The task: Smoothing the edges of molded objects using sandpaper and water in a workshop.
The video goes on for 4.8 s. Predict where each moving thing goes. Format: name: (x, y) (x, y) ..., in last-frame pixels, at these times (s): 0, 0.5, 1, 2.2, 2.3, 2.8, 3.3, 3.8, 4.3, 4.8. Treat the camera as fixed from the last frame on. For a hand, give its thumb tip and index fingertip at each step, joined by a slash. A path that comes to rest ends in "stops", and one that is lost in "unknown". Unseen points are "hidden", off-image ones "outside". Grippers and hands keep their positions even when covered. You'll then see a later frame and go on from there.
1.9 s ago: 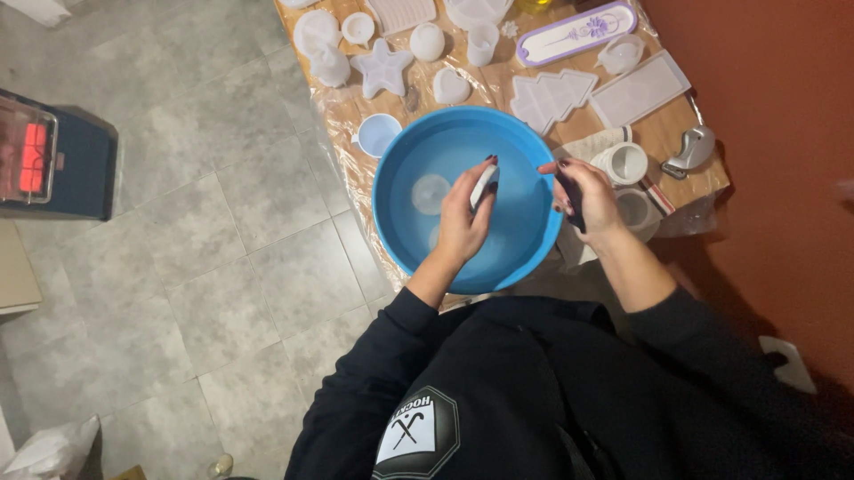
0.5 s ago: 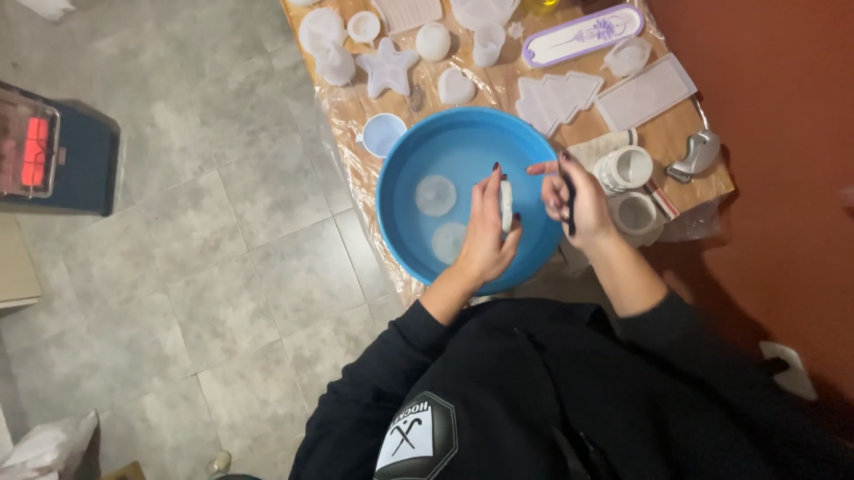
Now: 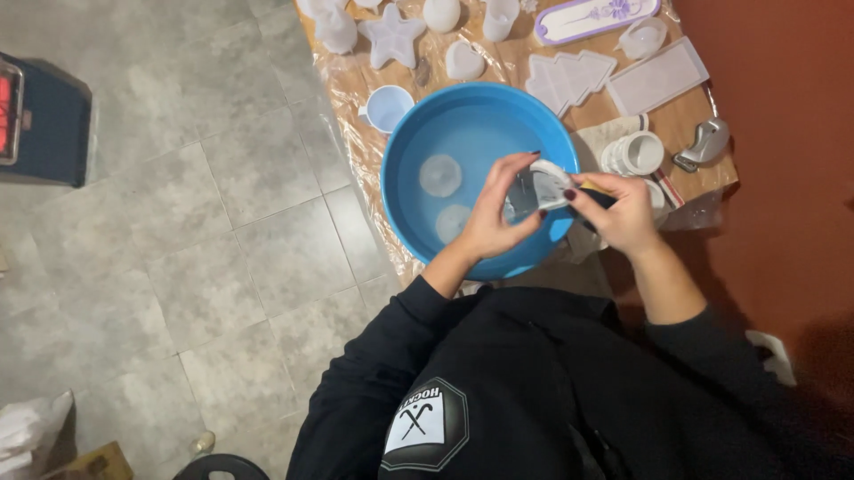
flat white molded piece: (539, 189) (538, 195) (531, 183) (523, 177) (521, 178) (526, 184) (534, 186) (522, 188) (508, 189) (509, 191)
black sandpaper sheet with tan back: (596, 200) (597, 201) (582, 200) (581, 177) (580, 168) (555, 181) (556, 174) (556, 184) (543, 185) (542, 180)
left hand: (540, 213)/(536, 158) (529, 183)/(534, 185) (544, 217)/(528, 155) (525, 201)/(531, 144) (520, 197)/(535, 151) (527, 202)/(537, 159) (532, 205)/(542, 162) (520, 207)/(527, 166) (509, 203)/(513, 162) (511, 203)/(518, 163)
right hand: (572, 194)/(573, 179) (574, 196)/(566, 179) (563, 186)/(565, 175) (570, 173)/(571, 161) (576, 163)/(578, 149) (555, 179)/(546, 151) (560, 179)/(553, 151) (555, 181)/(546, 154) (541, 187)/(535, 157) (546, 188)/(537, 162)

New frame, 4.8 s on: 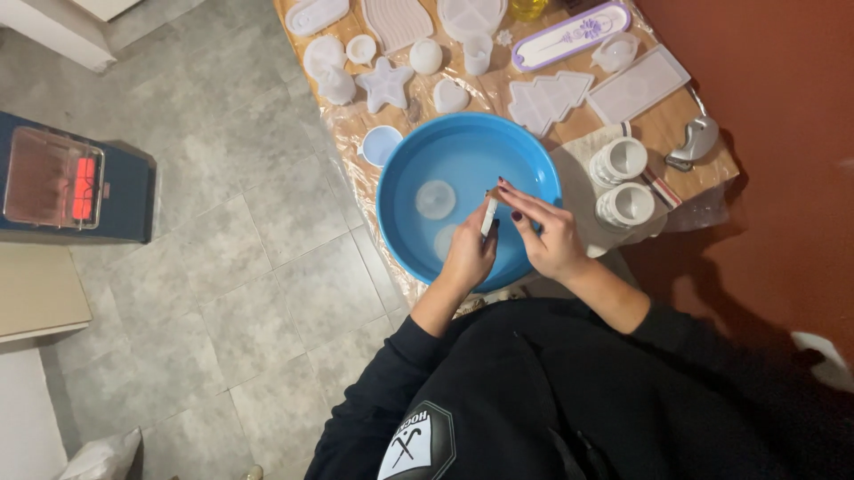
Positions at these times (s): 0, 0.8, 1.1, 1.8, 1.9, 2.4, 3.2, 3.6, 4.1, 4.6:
right hand: (515, 212)/(502, 190) (514, 221)/(496, 193) (505, 219)/(491, 196) (509, 216)/(493, 188) (508, 199)/(499, 177) (510, 196)/(502, 182) (514, 198)/(504, 180) (514, 199)/(504, 177) (509, 206)/(492, 187) (512, 193)/(498, 172)

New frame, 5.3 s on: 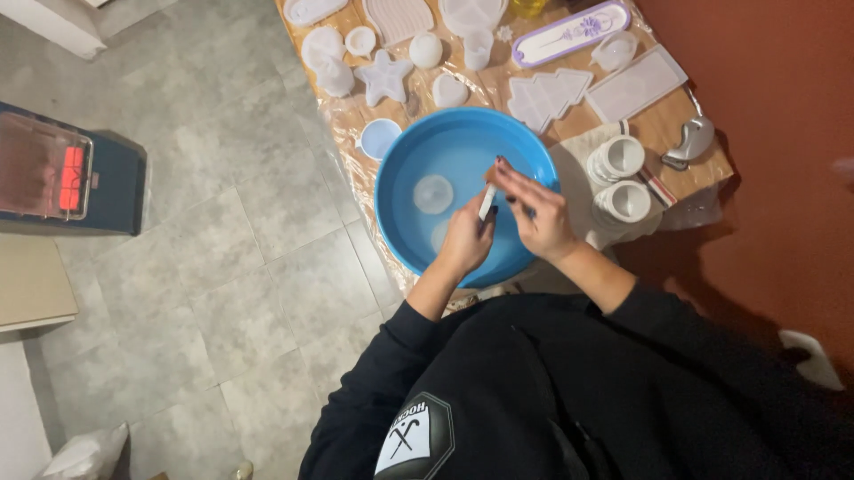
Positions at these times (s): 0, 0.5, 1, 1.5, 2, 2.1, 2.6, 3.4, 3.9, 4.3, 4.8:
black sandpaper sheet with tan back: (507, 189) (512, 191) (514, 192) (499, 194) (497, 199) (511, 189) (503, 188) (514, 186) (512, 180) (512, 185) (554, 151)
right hand: (514, 195)/(498, 170) (510, 192)/(498, 167) (515, 195)/(501, 169) (513, 206)/(492, 187) (507, 207)/(490, 186) (510, 193)/(502, 172) (506, 199)/(492, 177) (514, 189)/(497, 167) (509, 181)/(500, 163) (510, 184)/(497, 165) (573, 138)/(554, 131)

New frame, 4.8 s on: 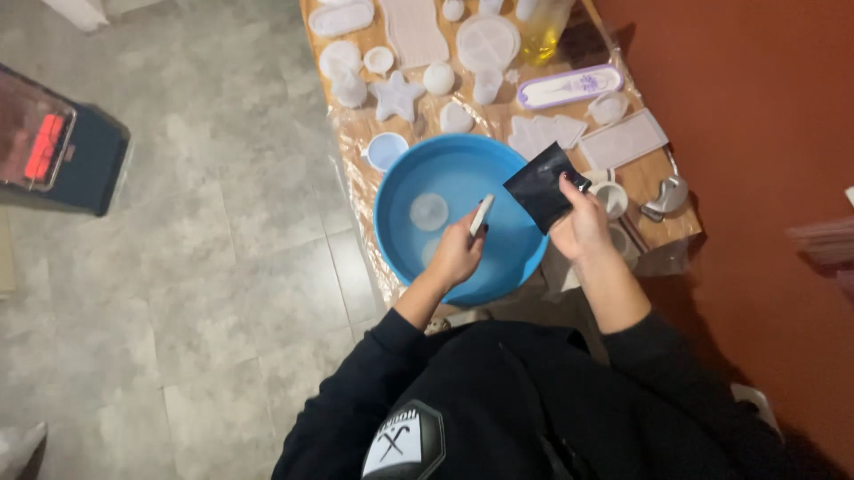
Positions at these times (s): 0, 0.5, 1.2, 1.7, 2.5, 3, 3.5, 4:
black sandpaper sheet with tan back: (546, 185) (543, 176) (487, 190) (482, 202) (490, 189) (534, 175) (497, 198) (494, 193)
left hand: (482, 231)/(486, 202) (481, 229)/(486, 199) (480, 231)/(483, 196) (485, 235)/(489, 220) (490, 233)/(496, 200) (485, 231)/(487, 201) stops
right hand: (564, 176)/(547, 167) (561, 179)/(551, 181) (499, 215)/(491, 182) (501, 219)/(491, 191) (507, 215)/(497, 181) (543, 191)/(539, 171) (513, 205)/(508, 189) (505, 201)/(498, 179)

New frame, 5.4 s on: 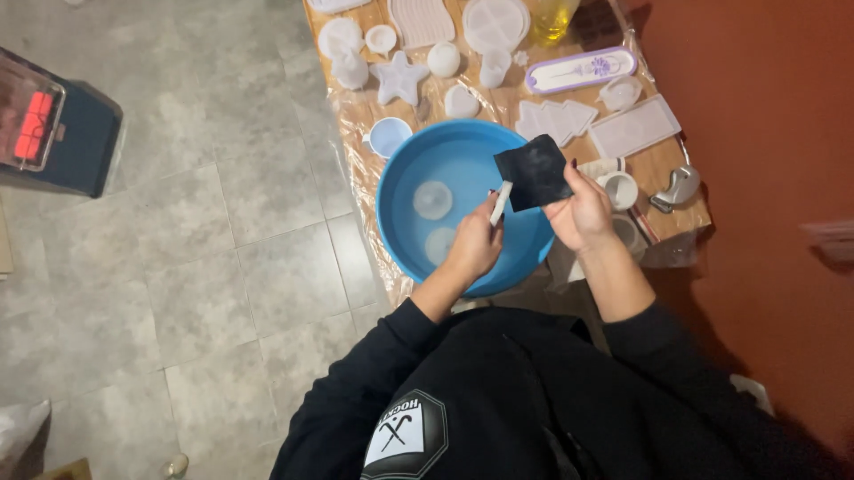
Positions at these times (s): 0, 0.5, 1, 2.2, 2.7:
black sandpaper sheet with tan back: (534, 173) (505, 174) (503, 180) (505, 179) (527, 187)
left hand: (499, 219)/(500, 191) (499, 223)/(500, 186) (498, 224)/(501, 188) (500, 226)/(503, 181) (496, 221)/(488, 167)
right hand: (571, 164)/(546, 157) (519, 196)/(510, 167) (521, 198)/(511, 171) (512, 222)/(504, 191) (557, 188)/(541, 187)

